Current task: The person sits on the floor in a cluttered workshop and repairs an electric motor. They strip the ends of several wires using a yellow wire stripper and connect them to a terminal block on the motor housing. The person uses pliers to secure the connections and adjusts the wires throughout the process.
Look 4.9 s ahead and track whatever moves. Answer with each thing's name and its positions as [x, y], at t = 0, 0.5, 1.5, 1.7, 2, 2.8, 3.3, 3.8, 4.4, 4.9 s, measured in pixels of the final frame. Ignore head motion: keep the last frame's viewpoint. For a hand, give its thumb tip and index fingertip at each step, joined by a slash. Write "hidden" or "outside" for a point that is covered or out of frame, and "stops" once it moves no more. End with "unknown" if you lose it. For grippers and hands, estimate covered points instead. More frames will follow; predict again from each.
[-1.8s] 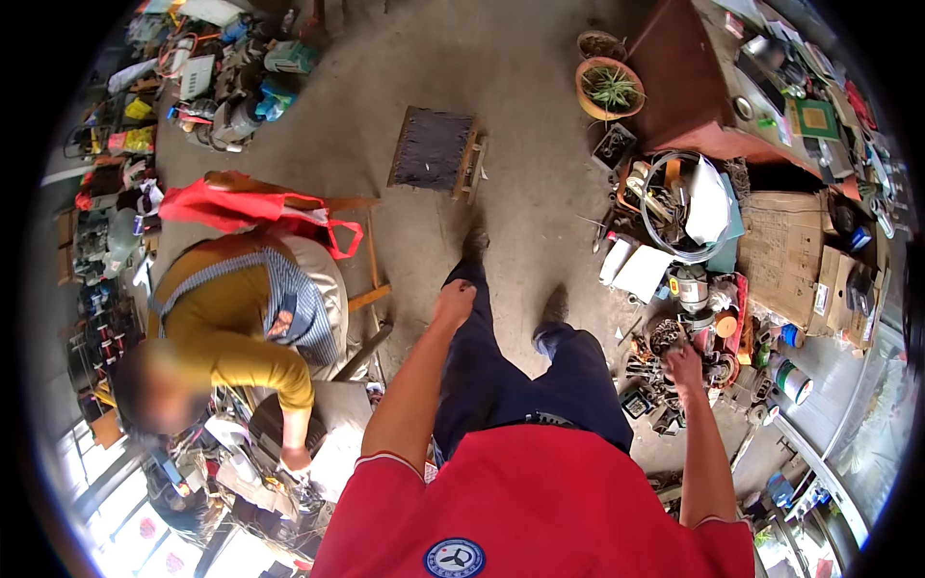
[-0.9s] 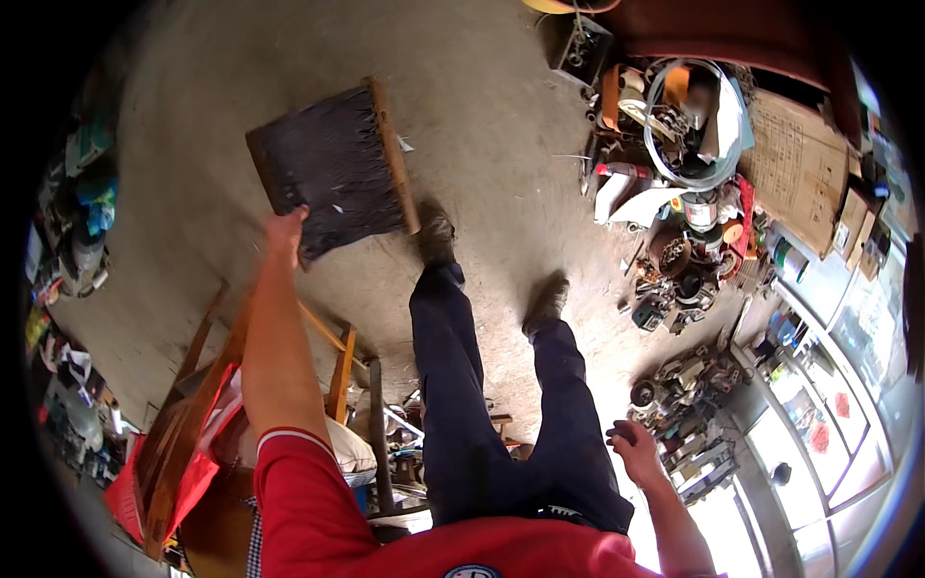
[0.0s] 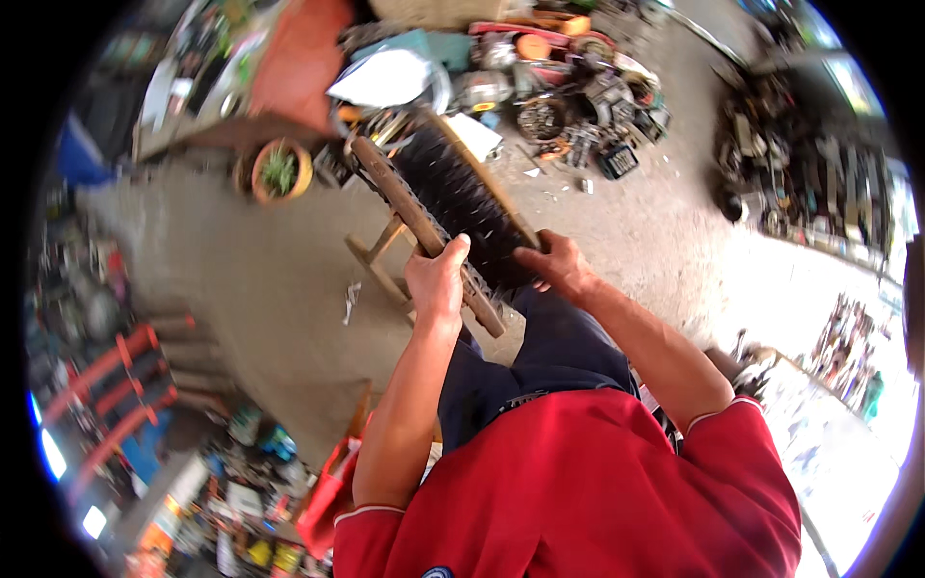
wooden folding stool with dark woven seat: [451, 210] [702, 205] [713, 402] [699, 400] [694, 390] [676, 351] [727, 286] [733, 275] [738, 281] [728, 280]
left hand: [460, 239]/[451, 233] [653, 188]/[636, 194] [691, 205]/[685, 197] [729, 212]/[724, 204] [765, 223]/[760, 216] [785, 304]/[782, 297] [771, 350]/[768, 344] [756, 345]/[754, 340] [744, 316]/[740, 312] [732, 288]/[726, 282]
right hand: [519, 252]/[529, 252] [716, 268]/[704, 278] [698, 431]/[686, 434] [688, 429]/[679, 435] [686, 412]/[678, 423] [709, 328]/[695, 326] [742, 308]/[729, 302] [726, 321]/[720, 310] [713, 345]/[710, 335] [696, 369]/[693, 361]

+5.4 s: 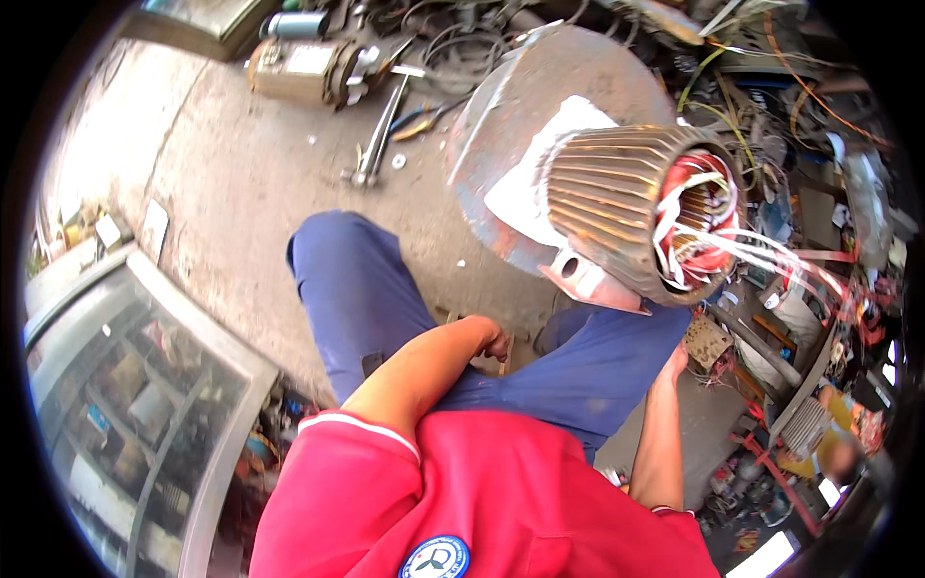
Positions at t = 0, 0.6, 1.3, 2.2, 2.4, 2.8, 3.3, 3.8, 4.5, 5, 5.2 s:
wooden folding stool with dark woven seat: [484, 361] [482, 347] [478, 328] stops
white-sleeved motor lead wires: [766, 253] [766, 253] [760, 232] [760, 227] [776, 247] [788, 214] [773, 225] [746, 228] [762, 226] [735, 220] [735, 219]
left hand: [497, 361]/[488, 356] [547, 331]/[550, 303] [691, 199]/[694, 180] [687, 204]/[685, 198] [683, 204]/[697, 193] [687, 207]/[716, 187] [709, 210]/[733, 181] [601, 104]/[588, 112] [727, 213]/[724, 191] [696, 208]/[698, 191] [667, 220]/[726, 197]
right hand: [669, 327]/[665, 316] [688, 342]/[704, 332] [640, 284]/[654, 273] [653, 297]/[667, 288] [707, 289]/[735, 277] [720, 211]/[742, 199] [717, 219]/[727, 208] [696, 250]/[707, 248] [737, 231]/[762, 211] [720, 229]/[732, 215] [723, 237]/[735, 228]

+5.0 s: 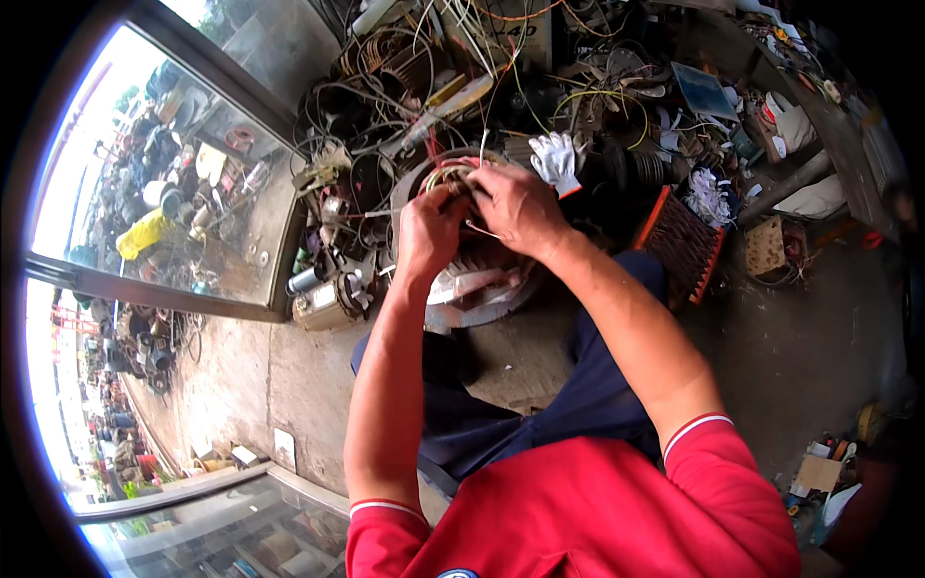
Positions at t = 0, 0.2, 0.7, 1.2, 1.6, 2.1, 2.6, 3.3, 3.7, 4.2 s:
orange-framed folding stool with woven seat: [679, 243] [679, 243] [679, 243] [679, 243] [679, 243] [679, 243] [682, 250] [687, 302] [717, 287] hidden
white-sleeved motor lead wires: [462, 181] [462, 180] [471, 177] [467, 175] [496, 146] [443, 156] [457, 178] stops
left hand: [461, 201]/[462, 192] [453, 226]/[453, 179] [417, 198]/[406, 200] [440, 237]/[401, 215] [515, 155]/[490, 118] [455, 131]/[454, 147] [420, 200]/[394, 185] [418, 208]/[400, 192] [388, 198]/[382, 191] [409, 224]/[396, 223]
right hand: [479, 191]/[475, 177] [502, 187]/[499, 175] [512, 192]/[502, 184] [539, 297]/[537, 287] [518, 317]/[517, 305] [539, 292]/[539, 275] [699, 284]/[713, 290] [723, 352]/[733, 354] [696, 327]/[692, 325] [687, 193]/[690, 181]

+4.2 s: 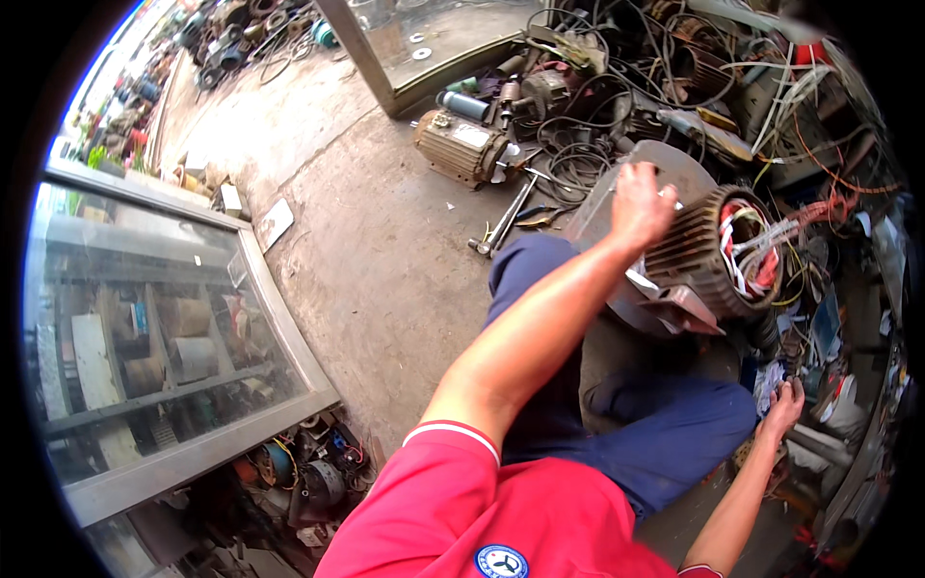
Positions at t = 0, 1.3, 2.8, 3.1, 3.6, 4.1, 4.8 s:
left hand: [669, 190]/[651, 172] [626, 159]/[619, 153] [701, 387]/[713, 372] [704, 383]/[712, 370] [697, 387]/[704, 378] [663, 402]/[677, 393] [655, 424]/[668, 415]
right hand: [787, 385]/[793, 379] [821, 469]/[831, 470] [869, 401]/[880, 408] [875, 409]/[880, 421] [875, 469]/[873, 466] [866, 489]/[865, 483] [827, 509]/[831, 512]

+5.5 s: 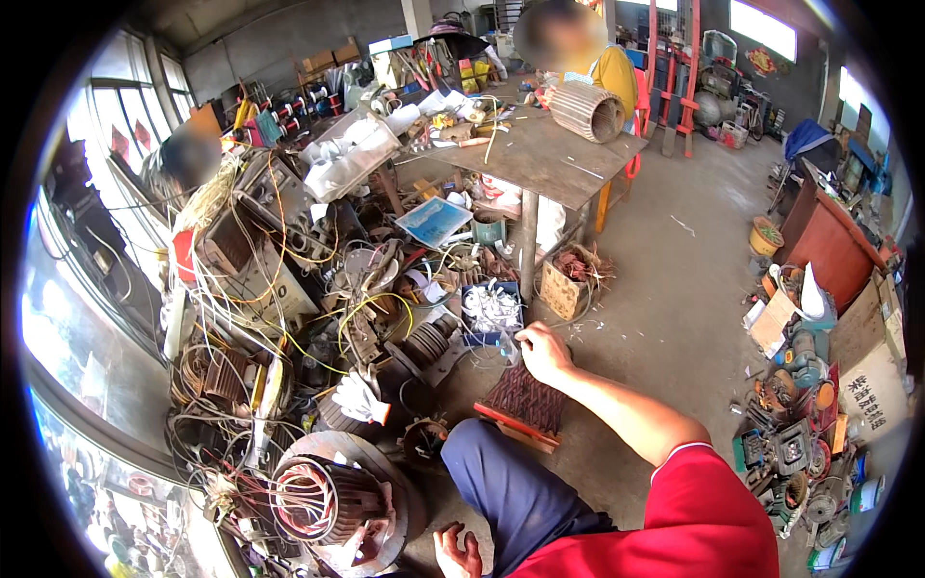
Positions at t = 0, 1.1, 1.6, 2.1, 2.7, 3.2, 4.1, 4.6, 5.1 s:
small blue terminal block: [509, 347] [500, 368] [487, 364] [497, 359] stops
yellow terminal block with wires: [442, 121] [442, 121] [442, 121] [442, 121] [442, 121] [442, 121] [435, 121] [423, 68] [249, 260]
left hand: [466, 537]/[460, 528] [473, 546]/[464, 538] [472, 544]/[463, 536] [472, 501]/[442, 473] [418, 462]/[403, 449] [460, 391]/[453, 382] [456, 125]/[450, 120] [353, 56]/[369, 56] [181, 245]/[206, 236]
right hand: [523, 342]/[520, 338] [502, 357]/[501, 358] [473, 376]/[482, 365] [423, 494]/[411, 495] [493, 275]/[490, 245] [551, 204]/[556, 185] [538, 220]/[537, 193] [543, 217]/[542, 193] [476, 276]/[474, 253]

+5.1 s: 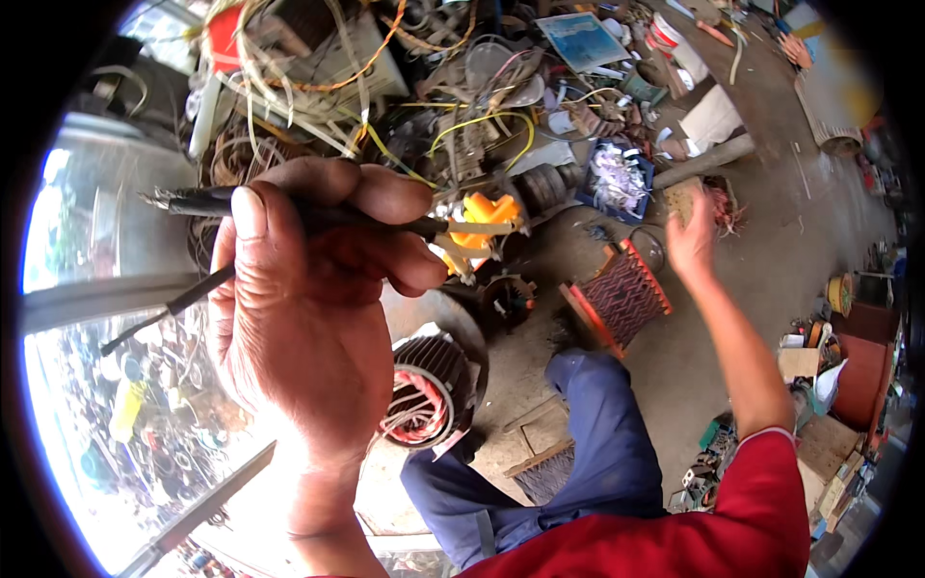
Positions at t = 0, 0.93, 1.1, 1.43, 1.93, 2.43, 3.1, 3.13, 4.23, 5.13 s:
yellow terminal block with wires: [480, 231] [539, 483] [539, 473] [513, 469] [526, 440] [539, 445] [529, 459] [529, 460] [525, 467] [512, 470]
left hand: [233, 202]/[340, 168] [471, 488]/[471, 476] [474, 474]/[479, 464] [444, 485]/[457, 478] [478, 428]/[484, 421] [517, 435]/[520, 423] [538, 454]/[529, 436] [544, 453]/[537, 436] [510, 452]/[513, 443] [505, 456]/[508, 452]
right hand: [673, 215]/[685, 189] [571, 488]/[563, 478] [565, 488]/[556, 479] [570, 434]/[558, 428] [556, 411]/[542, 410] [556, 396]/[544, 394] [515, 460]/[503, 451] [513, 462]/[501, 453] [514, 445]/[512, 438] [505, 449]/[505, 444]

